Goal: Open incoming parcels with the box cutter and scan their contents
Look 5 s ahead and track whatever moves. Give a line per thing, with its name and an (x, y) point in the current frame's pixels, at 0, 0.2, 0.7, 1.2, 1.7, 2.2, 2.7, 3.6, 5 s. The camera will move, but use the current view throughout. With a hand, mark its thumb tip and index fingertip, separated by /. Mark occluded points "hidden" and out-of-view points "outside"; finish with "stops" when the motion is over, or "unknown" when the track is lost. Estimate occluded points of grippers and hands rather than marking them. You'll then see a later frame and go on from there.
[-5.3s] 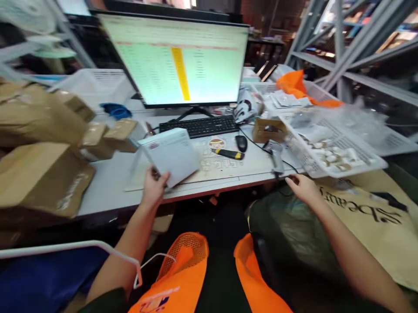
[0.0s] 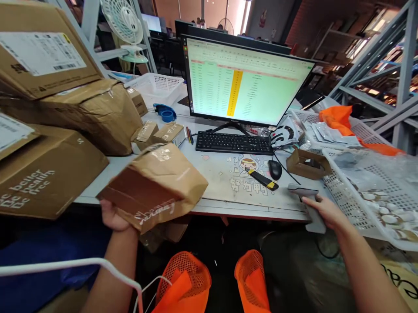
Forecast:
long taped cardboard box with white lettering: (154, 187) (162, 184) (174, 180) (172, 187) (171, 189) (172, 185) (170, 188) hidden (182, 188)
black and yellow box cutter: (263, 180) (263, 180) (263, 180) (256, 177) (226, 212) (219, 208) (242, 176) (253, 191) (258, 174)
gray handheld barcode scanner: (308, 203) (312, 195) (313, 199) stops
left hand: (110, 198)/(125, 179) (144, 207)/(126, 186) (142, 187)/(144, 180) (161, 187)/(159, 174) (193, 202)/(184, 178) (193, 199)/(186, 176) (171, 207)/(178, 187) unknown
right hand: (300, 198)/(303, 198) (308, 190)/(315, 195) (250, 151)/(254, 146) (258, 182)/(261, 175) (236, 214)/(228, 201) (227, 209)/(220, 196) (246, 180)/(243, 170) (254, 196)/(251, 186) (256, 179)/(254, 170)

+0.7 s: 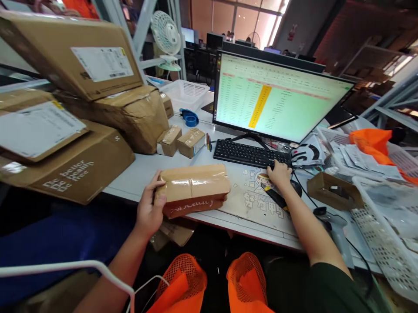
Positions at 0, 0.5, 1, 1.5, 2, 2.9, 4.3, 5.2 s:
long taped cardboard box with white lettering: (194, 189) (194, 196) (191, 197) (192, 193) (190, 195) hidden (200, 197) (210, 208)
black and yellow box cutter: (276, 197) (273, 193) (239, 216) (232, 212) (258, 187) (268, 206) (275, 189) (225, 212)
left hand: (164, 192)/(165, 184) (183, 197)/(182, 182) (210, 214)/(204, 189) (210, 212)/(205, 186) (187, 216)/(197, 197) unknown
right hand: (269, 165)/(273, 160) (274, 201)/(278, 193) (252, 236)/(245, 220) (243, 229)/(237, 213) (264, 199)/(261, 187) (270, 217)/(268, 205) (275, 199)/(273, 188) (233, 225)/(231, 211)

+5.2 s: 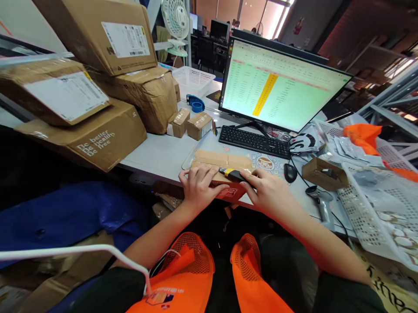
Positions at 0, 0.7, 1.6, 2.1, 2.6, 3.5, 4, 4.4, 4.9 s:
long taped cardboard box with white lettering: (222, 173) (221, 174) (226, 180) (225, 178) (228, 178) (226, 181) (223, 181) (223, 173) (225, 175)
black and yellow box cutter: (234, 176) (284, 178) (247, 181) (253, 177) (280, 175) (274, 177) stops
left hand: (228, 183)/(217, 169) (225, 186)/(216, 176) (220, 172)/(217, 162) (219, 172)/(216, 162) (228, 170)/(218, 162) (231, 154)/(237, 152) (234, 168)/(242, 155) (227, 140)/(231, 139) (225, 161)/(227, 160)
right hand: (242, 182)/(240, 174) (279, 184)/(284, 186) (254, 190)/(252, 181) (260, 183)/(257, 174) (282, 176)/(282, 174) (251, 168)/(251, 157) (248, 166)/(248, 156) (249, 167)/(250, 159) (247, 195)/(256, 189)

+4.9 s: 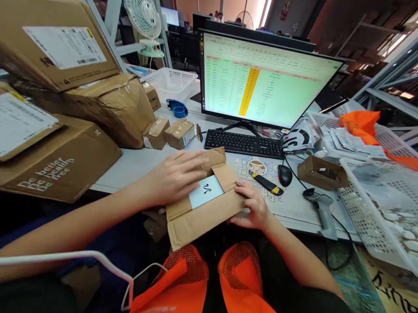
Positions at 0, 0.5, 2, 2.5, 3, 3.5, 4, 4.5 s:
long taped cardboard box with white lettering: (202, 198) (205, 217) (283, 202) hidden hidden hidden hidden hidden
pale blue product box: (206, 191) (205, 212) hidden hidden (197, 182) (205, 186) (223, 175) (171, 174)
gray handheld barcode scanner: (323, 210) (323, 210) (323, 210) (323, 210) (323, 210) (321, 232) (269, 251) (313, 210)
left hand: (200, 183)/(205, 179) (187, 244)/(165, 228) unknown
right hand: (231, 220)/(243, 209) (232, 199)/(238, 192) (285, 251)/(313, 239) unknown

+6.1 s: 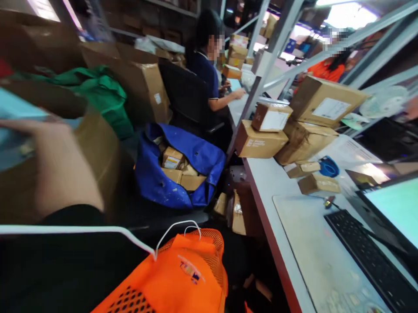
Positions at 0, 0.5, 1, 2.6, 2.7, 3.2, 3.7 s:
small taped parcel with white shipping label: (272, 116) (272, 116) (262, 136) (303, 234) (296, 222) (280, 203) (285, 204)

